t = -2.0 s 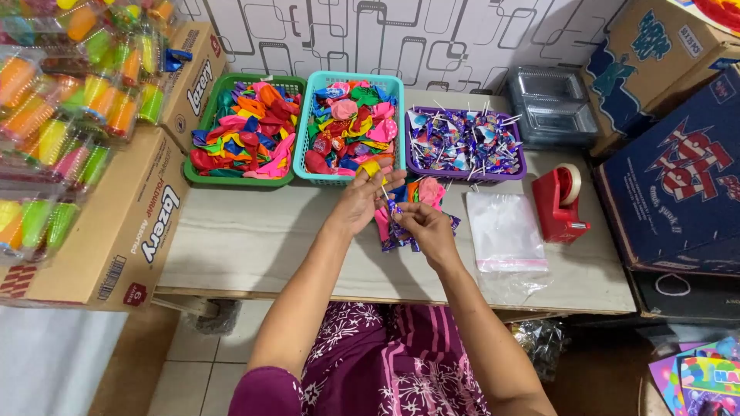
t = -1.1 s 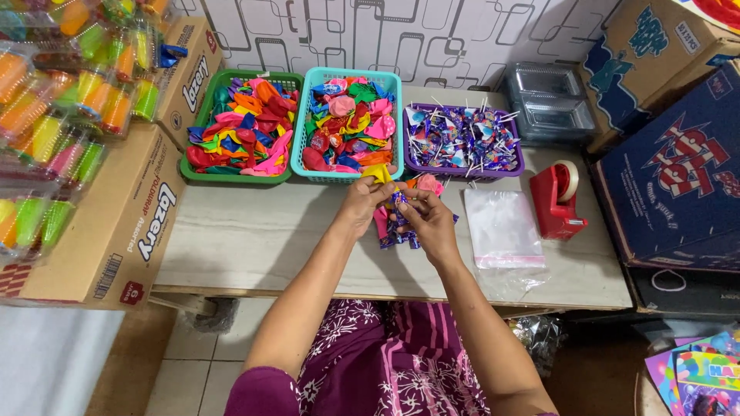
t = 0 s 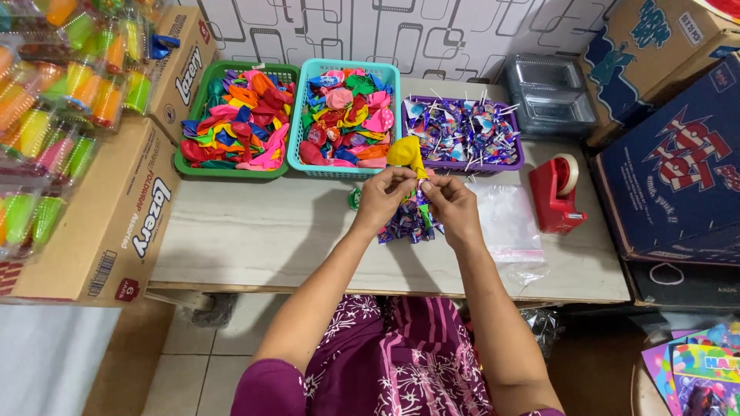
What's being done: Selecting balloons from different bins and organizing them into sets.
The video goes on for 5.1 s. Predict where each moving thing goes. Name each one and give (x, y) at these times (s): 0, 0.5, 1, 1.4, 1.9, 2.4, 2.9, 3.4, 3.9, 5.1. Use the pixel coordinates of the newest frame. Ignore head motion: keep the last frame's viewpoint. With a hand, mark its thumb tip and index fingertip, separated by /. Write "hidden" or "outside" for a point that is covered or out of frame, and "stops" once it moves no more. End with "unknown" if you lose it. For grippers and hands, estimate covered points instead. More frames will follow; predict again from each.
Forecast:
yellow balloon: (406, 154) (424, 149) (429, 139) (420, 159) (416, 175) (411, 180) (409, 171) stops
purple-wrapped lollipop: (421, 192) (426, 190) (423, 184) (416, 192) (415, 211) (414, 213) hidden hidden hidden hidden
purple-wrapped lollipop: hidden hidden hidden hidden hidden hidden hidden (444, 129) (434, 143) (397, 149)
left hand: (416, 179)/(416, 172) (421, 180)/(421, 179) (420, 177)/(417, 165) (412, 189)/(411, 183) (413, 201)/(411, 196) (406, 211)/(411, 194) (411, 148)/(419, 128) (399, 139)/(407, 123) (384, 141)/(390, 133) (363, 131)/(365, 123)
right hand: (424, 185)/(426, 182) (430, 186)/(433, 179) (427, 174)/(430, 174) (423, 183)/(425, 185) (415, 200)/(421, 198) (422, 209)/(421, 202) (464, 139)/(461, 134) (442, 133)/(450, 121) (438, 137)/(436, 130) (401, 149)/(403, 148)

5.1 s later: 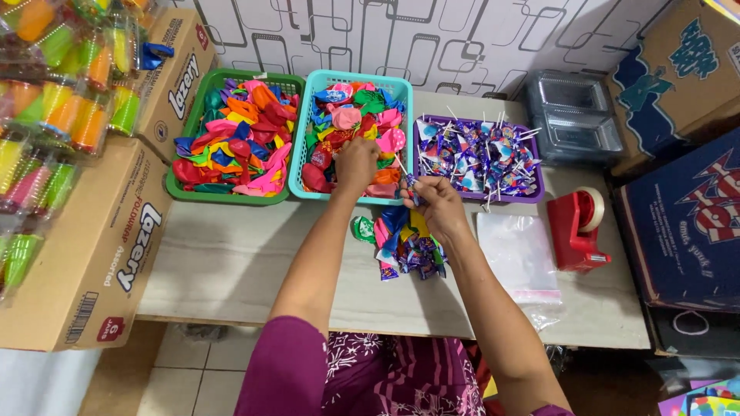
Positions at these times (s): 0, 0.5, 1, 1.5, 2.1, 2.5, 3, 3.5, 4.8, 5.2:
yellow balloon: (369, 134) (372, 157) (367, 175) (366, 177) (381, 197) (398, 217) (403, 221) (421, 220) (421, 213) (445, 218)
purple-wrapped lollipop: (409, 183) (409, 203) (402, 228) (398, 233) (399, 233) (405, 239) (405, 244) (414, 252) (416, 248) (436, 244)
left hand: (371, 154)/(373, 145) (368, 152)/(362, 152) (384, 192)/(361, 165) (377, 198)/(350, 167) (393, 214)/(364, 176) (400, 230)/(374, 183) (397, 235)/(381, 219) (405, 243)/(404, 244) (412, 236)/(408, 225) (417, 227)/(418, 212)
right hand: (413, 183)/(416, 182) (410, 201)/(406, 186) (404, 233)/(404, 218) (403, 239)/(403, 225) (400, 245)/(407, 220) (404, 244)/(408, 222) (409, 243)/(409, 232) (418, 238)/(418, 236) (425, 240)/(426, 240) (437, 237)/(449, 230)

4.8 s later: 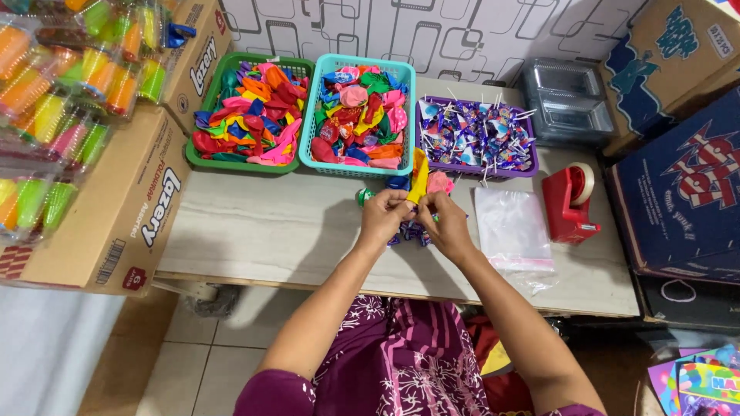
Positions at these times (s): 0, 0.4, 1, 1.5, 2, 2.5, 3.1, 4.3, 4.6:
yellow balloon: (419, 177) (441, 183) (439, 196) (442, 196) (442, 196) (442, 196) hidden hidden hidden
purple-wrapped lollipop: (414, 214) (433, 212) hidden hidden hidden hidden hidden hidden hidden
pink balloon: hidden hidden (386, 161) (386, 161) (386, 161) (386, 161) (386, 161) (397, 178) (393, 150)
purple-wrapped lollipop: hidden hidden hidden hidden (431, 144) (436, 139) (400, 180) (420, 186) (409, 156)
left hand: (411, 203)/(407, 194) (416, 195)/(417, 183) (411, 203)/(415, 193) (366, 158)/(374, 152) (389, 154)/(395, 148) (401, 158)/(406, 151) (392, 191)/(398, 177) (396, 164)/(399, 151) (388, 140)/(386, 134)
right hand: (422, 206)/(424, 206) (434, 205)/(445, 198) (441, 193)/(439, 186) (428, 152)/(429, 147) (430, 155)/(430, 145) (436, 141)/(440, 131) (394, 185)/(400, 177) (426, 184)/(422, 182) (415, 147)/(411, 148)

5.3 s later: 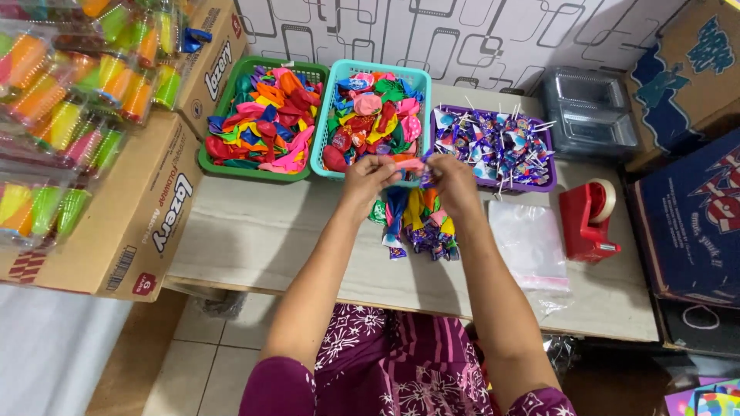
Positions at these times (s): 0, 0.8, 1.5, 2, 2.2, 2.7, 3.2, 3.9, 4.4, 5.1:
pink balloon: (408, 165) (411, 199) (389, 185) (388, 185) (392, 192) (398, 197) (407, 201) (423, 203) (440, 199) (425, 204)
purple-wrapped lollipop: (427, 171) (426, 169) (409, 223) (411, 228) (410, 228) (413, 231) (419, 231) (427, 243) (427, 231) (415, 233)
left hand: (394, 165)/(390, 161) (403, 215)/(406, 209) (395, 192)/(397, 179) (410, 211)/(403, 187) (412, 210)/(405, 189) (412, 214)/(400, 196) (403, 219)/(396, 209) (422, 233)/(423, 235) (432, 240)/(424, 218) (411, 230)/(409, 225)
right hand: (429, 161)/(431, 162) (432, 171)/(428, 177) (411, 230)/(409, 223) (413, 233)/(413, 224) (413, 235)/(413, 225) (413, 240)/(422, 221) (419, 235)/(422, 223) (432, 230)/(432, 227) (435, 220)/(436, 226) (421, 223)/(422, 221)

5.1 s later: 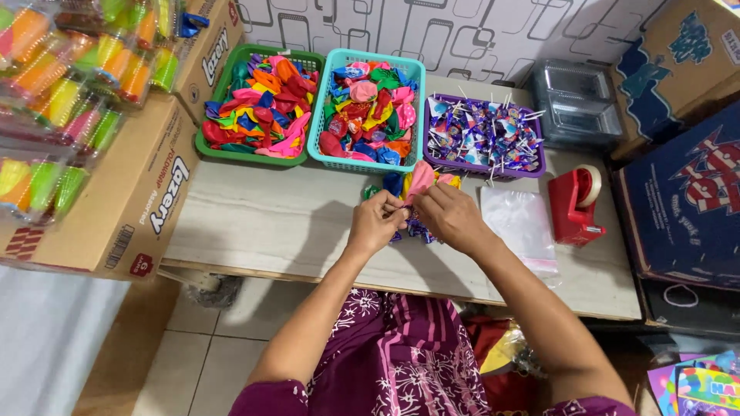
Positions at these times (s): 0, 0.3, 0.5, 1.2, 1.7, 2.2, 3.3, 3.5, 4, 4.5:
pink balloon: (420, 179) (424, 176) (423, 177) (435, 189) stops
purple-wrapped lollipop: (409, 213) (413, 213) (415, 216) (426, 221) hidden hidden hidden hidden hidden hidden
blue balloon: (387, 156) (387, 156) (387, 156) (387, 156) (387, 156) (387, 156) (387, 156) (387, 156) (390, 160) (409, 159)
purple-wrapped lollipop: hidden hidden hidden hidden hidden (448, 126) (425, 163) (419, 174) (426, 168) (418, 170)
left hand: (406, 211)/(404, 207) (411, 204)/(406, 201) (412, 207)/(408, 205) (422, 209)/(420, 199) (412, 155)/(420, 149) (417, 142)/(424, 134) (418, 166)/(420, 160) (412, 176)/(415, 170) (381, 156)/(386, 150) (406, 154)/(406, 143)
right hand: (416, 203)/(416, 201) (420, 205)/(426, 210) (420, 211)/(424, 205) (429, 209)/(428, 197) (454, 154)/(453, 148) (439, 132)/(455, 121) (422, 169)/(432, 154) (421, 178)/(422, 174) (426, 171)/(424, 172) (421, 160)/(421, 160)

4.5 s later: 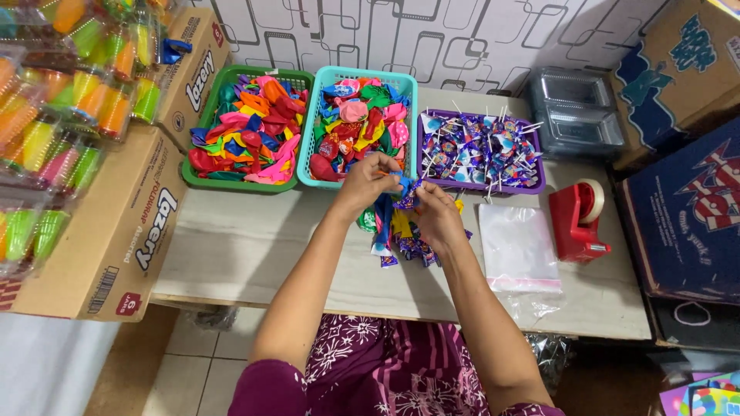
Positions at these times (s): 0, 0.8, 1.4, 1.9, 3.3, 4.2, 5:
blue balloon: (404, 184) (416, 205) (365, 185) (376, 197) (405, 196) (422, 194) (414, 198)
purple-wrapped lollipop: (413, 196) (428, 186) (415, 223) (401, 231) (413, 236) (420, 238) (410, 238)
left hand: (399, 178)/(399, 167) (394, 220)/(390, 195) (378, 186)/(389, 179) (392, 200)/(411, 201) (409, 222)/(407, 215) (411, 228)/(412, 217) (404, 228)/(402, 227)
right hand: (416, 186)/(415, 185) (432, 193)/(429, 190) (418, 227)/(416, 228) (402, 238)/(402, 233) (416, 224)/(417, 221) (419, 230)/(429, 217) (414, 228)/(413, 227)

